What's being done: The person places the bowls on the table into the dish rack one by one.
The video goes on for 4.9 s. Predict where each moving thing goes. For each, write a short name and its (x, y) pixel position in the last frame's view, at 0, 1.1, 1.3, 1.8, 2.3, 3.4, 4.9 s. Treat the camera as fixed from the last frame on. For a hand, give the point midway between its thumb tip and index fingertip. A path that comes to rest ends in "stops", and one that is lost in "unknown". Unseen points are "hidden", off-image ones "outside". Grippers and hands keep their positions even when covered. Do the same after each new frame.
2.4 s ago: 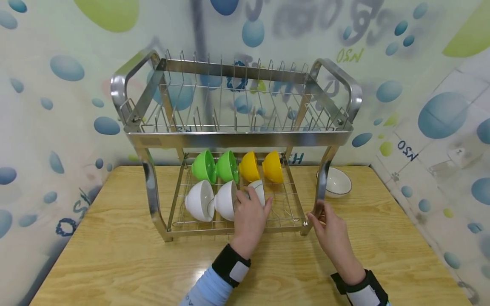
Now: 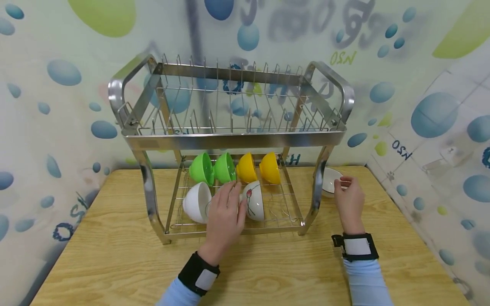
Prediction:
white bowl with dark patterned rim: (331, 182) (332, 182) (332, 182) (333, 183) (332, 182) (340, 182) (348, 201)
left hand: (239, 193) (204, 193) (199, 193) (189, 194) (188, 193) (189, 183) (219, 181)
right hand: (335, 180) (341, 190) (339, 191) (338, 193) (339, 193) (350, 188) (359, 195)

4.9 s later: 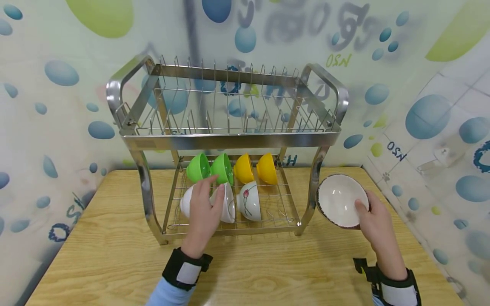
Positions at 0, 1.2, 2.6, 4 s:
white bowl with dark patterned rim: (343, 201) (291, 210) (259, 222) (250, 216)
left hand: (217, 182) (244, 188) (243, 198) (234, 199)
right hand: (354, 195) (300, 197) (266, 202) (295, 206)

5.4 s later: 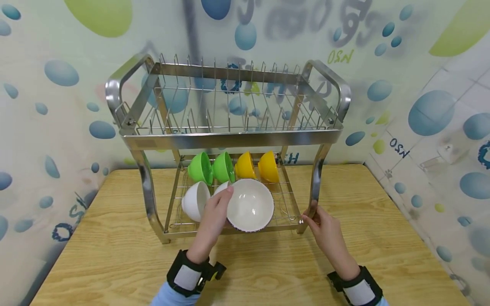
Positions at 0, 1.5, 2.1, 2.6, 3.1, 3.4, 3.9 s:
white bowl with dark patterned rim: (249, 205) (282, 182) (282, 188) (280, 190) (279, 191) (279, 192) hidden
left hand: (231, 189) (280, 174) (279, 179) (278, 184) stops

